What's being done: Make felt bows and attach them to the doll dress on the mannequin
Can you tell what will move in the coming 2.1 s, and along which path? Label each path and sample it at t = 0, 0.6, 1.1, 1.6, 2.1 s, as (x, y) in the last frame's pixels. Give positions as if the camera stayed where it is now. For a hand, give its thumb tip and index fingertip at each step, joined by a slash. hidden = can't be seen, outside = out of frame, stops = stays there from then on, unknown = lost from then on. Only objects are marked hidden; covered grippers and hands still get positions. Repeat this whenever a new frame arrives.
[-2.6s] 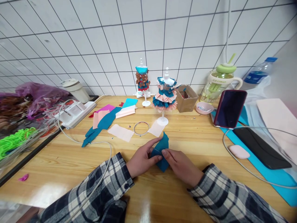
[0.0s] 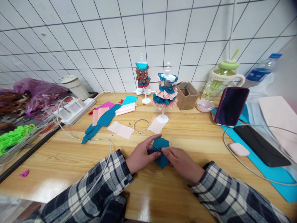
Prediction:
black-handled thread snips: (160, 149) (170, 141) (166, 149) (163, 139) (170, 149)
large teal felt square: (162, 156) (156, 152) (161, 147) stops
small teal felt rectangle: hidden (150, 144) (136, 134) (134, 128) (121, 126)
left hand: (162, 154)/(161, 136) (157, 148)/(157, 131) (140, 135)/(143, 125) (133, 128)/(137, 122) (121, 121)/(119, 112)
right hand: (162, 148)/(165, 161) (167, 145)/(166, 146) (171, 150)/(163, 142) (167, 138)/(159, 135) (175, 149)/(163, 145)

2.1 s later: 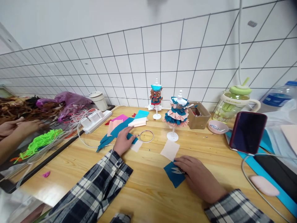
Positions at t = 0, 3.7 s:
black-handled thread snips: (180, 171) (185, 163)
bunch of teal and peach felt scraps: (114, 130) (106, 121)
left hand: (134, 134)/(133, 125) (101, 122)/(103, 123)
right hand: (186, 172)/(173, 164) (186, 165)/(179, 153)

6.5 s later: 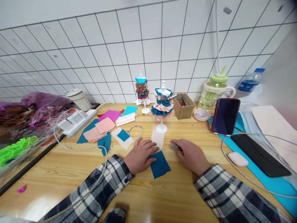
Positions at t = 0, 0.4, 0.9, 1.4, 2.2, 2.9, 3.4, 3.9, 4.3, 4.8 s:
black-handled thread snips: (177, 147) (178, 142) (185, 142) stops
large teal felt square: (160, 164) (159, 164) (160, 165) (161, 167) (165, 156) stops
thin white tape roll: (136, 131) (136, 131) (137, 134) (138, 129) (156, 144) (157, 148) (158, 155) (157, 153) (160, 153) (160, 155)
left hand: (156, 159)/(161, 149) (143, 142)/(145, 139) (137, 138)/(137, 138) (137, 134)/(137, 135) (150, 154)/(157, 148) (154, 161)/(163, 161) (157, 166)/(162, 166) (157, 169)/(162, 167) (158, 167)/(165, 165) (159, 170)/(164, 164)
right hand: (177, 150)/(171, 142) (179, 145)/(175, 136) (162, 159)/(157, 152) (163, 161)/(161, 163) (167, 155)/(165, 143) (167, 159)/(168, 150) (161, 167)/(164, 156) (163, 164)/(165, 160) (164, 164)/(165, 156) (168, 162)/(166, 157)

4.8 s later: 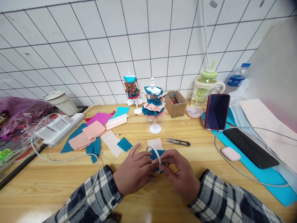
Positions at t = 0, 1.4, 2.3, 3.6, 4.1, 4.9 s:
thin white tape roll: (154, 159) (154, 156) (146, 156) (145, 152) (127, 136) (127, 139)
short clear adhesive tape strip: hidden hidden hidden (156, 160) (163, 159) (156, 161)
left hand: (153, 175)/(159, 168) (150, 170)/(158, 170) (151, 169)/(155, 165) (147, 164)/(149, 164) (128, 142)/(129, 148) (148, 161)/(152, 159)
right hand: (163, 166)/(160, 161) (161, 168)/(160, 157) (161, 163)/(159, 155) (164, 159)/(166, 157) (173, 164)/(179, 170) (163, 159)/(164, 154)

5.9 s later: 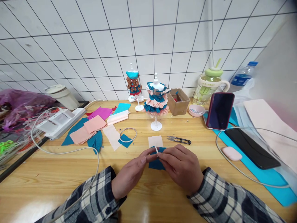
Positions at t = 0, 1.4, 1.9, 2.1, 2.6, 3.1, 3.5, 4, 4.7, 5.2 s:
short clear adhesive tape strip: (157, 151) (153, 163) (154, 160) (153, 164) (154, 162) (154, 161) (154, 161) (154, 165) (153, 168) (151, 163)
white tape backing strip: hidden hidden hidden hidden hidden hidden hidden hidden (162, 157) (178, 122)
left hand: (147, 158)/(161, 156) (153, 162)/(154, 165) (153, 164)/(154, 167) (152, 165)/(151, 170) (154, 165)/(156, 166) (150, 165)/(153, 167) (152, 163)/(156, 166) (152, 166)/(154, 169) (152, 172)/(153, 177) (146, 172)/(149, 175)
right hand: (163, 160)/(157, 156) (157, 166)/(152, 162) (157, 165)/(154, 164) (157, 166)/(153, 165) (157, 164)/(155, 164) (156, 168)/(151, 167) (157, 168)/(153, 164) (158, 167)/(157, 168) (168, 151)/(171, 153) (183, 123)/(185, 125)

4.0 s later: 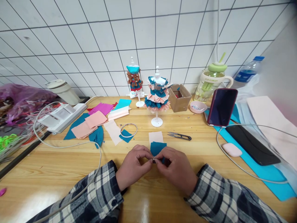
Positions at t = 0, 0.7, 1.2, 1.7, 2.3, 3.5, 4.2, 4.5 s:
short clear adhesive tape strip: (154, 160) (153, 162) (151, 157) (147, 159) (149, 157) (153, 156) (165, 137) hidden
white tape backing strip: hidden (162, 152) (178, 118) (182, 95) (184, 98) hidden hidden hidden
left hand: (152, 160)/(154, 163) (151, 166)/(153, 170) (146, 166)/(149, 169) (145, 163)/(148, 166) (145, 162)/(149, 164) (145, 158)/(151, 157) (166, 156)/(166, 150) (173, 157)/(171, 150)
right hand: (158, 161)/(156, 162) (168, 146)/(170, 148) (183, 118)/(186, 121) (184, 96)/(183, 94) (185, 105)/(184, 98) (157, 155)/(154, 157) (179, 135)/(177, 135) (181, 138)/(179, 138)

